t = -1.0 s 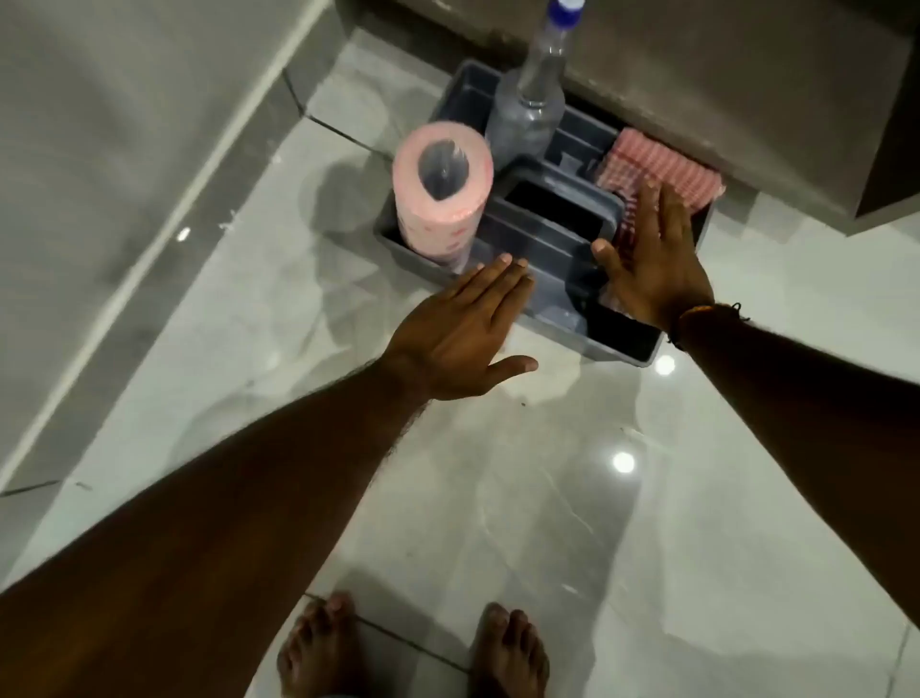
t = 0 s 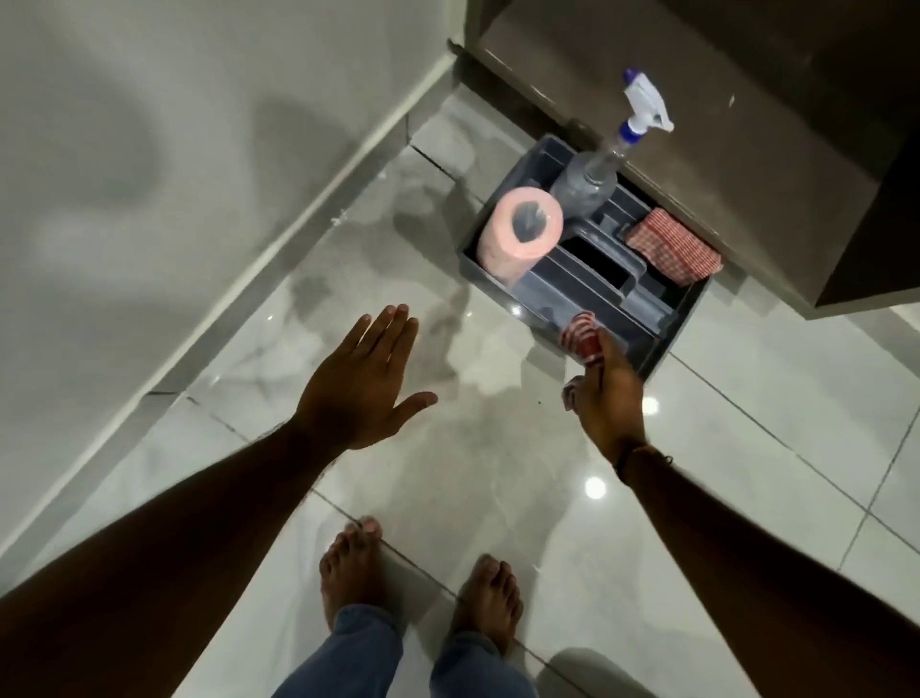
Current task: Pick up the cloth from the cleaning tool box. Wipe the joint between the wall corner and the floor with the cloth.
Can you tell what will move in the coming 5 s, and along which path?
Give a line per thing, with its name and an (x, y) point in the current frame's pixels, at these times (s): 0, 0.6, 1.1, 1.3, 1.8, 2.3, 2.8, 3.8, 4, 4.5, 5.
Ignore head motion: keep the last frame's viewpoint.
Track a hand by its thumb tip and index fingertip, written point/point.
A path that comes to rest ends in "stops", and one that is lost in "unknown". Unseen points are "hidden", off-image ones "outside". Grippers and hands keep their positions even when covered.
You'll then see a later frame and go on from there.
red and white striped cloth: (581, 345) (359, 301) (381, 228) (403, 165) (302, 270) (253, 325) (243, 335) (373, 187) (295, 271) (219, 359) (271, 300)
left hand: (432, 390)/(404, 321) (298, 423)/(249, 387) (294, 413)/(236, 377) (293, 415)/(236, 376) (293, 414)/(239, 378) (275, 425)/(221, 391) (269, 419)/(208, 389) (267, 412)/(205, 386) (261, 418)/(205, 391) (257, 423)/(198, 400) (256, 418)/(193, 393)
right hand: (586, 368)/(587, 328) (383, 332)/(361, 298) (379, 259)/(381, 226) (397, 191)/(385, 171) (312, 302)/(293, 269) (284, 357)/(243, 334) (279, 355)/(237, 341) (379, 221)/(363, 192) (305, 298)/(284, 278) (239, 386)/(206, 366) (296, 323)/(262, 305)

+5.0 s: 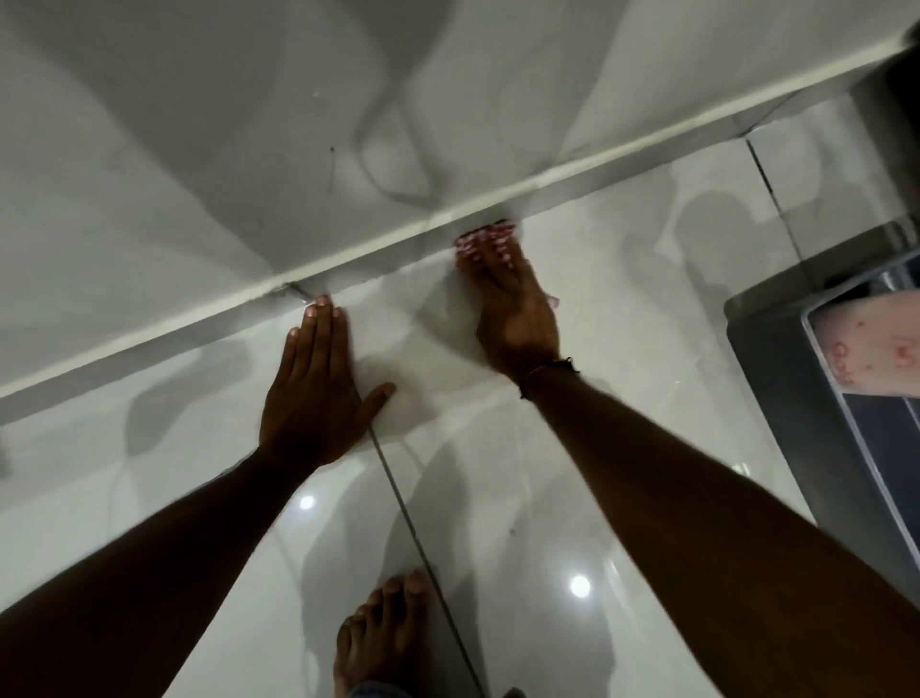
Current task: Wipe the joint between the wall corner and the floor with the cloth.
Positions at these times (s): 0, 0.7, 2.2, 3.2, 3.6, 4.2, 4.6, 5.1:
red and white striped cloth: (489, 246) (751, 148) (655, 184) (431, 271) (354, 299) (650, 185) (731, 160) (383, 289)
left hand: (387, 383)/(332, 311) (390, 382)/(334, 311) (384, 386)/(324, 320) (385, 385)/(321, 321) (377, 384)/(323, 321) (384, 388)/(320, 320) (384, 386)/(321, 320) (371, 389)/(323, 331)
right hand: (501, 292)/(474, 247) (715, 176)/(737, 139) (632, 244)/(633, 188) (420, 324)/(411, 269) (355, 349)/(340, 311) (635, 234)/(619, 190) (677, 201)/(707, 163) (355, 346)/(348, 306)

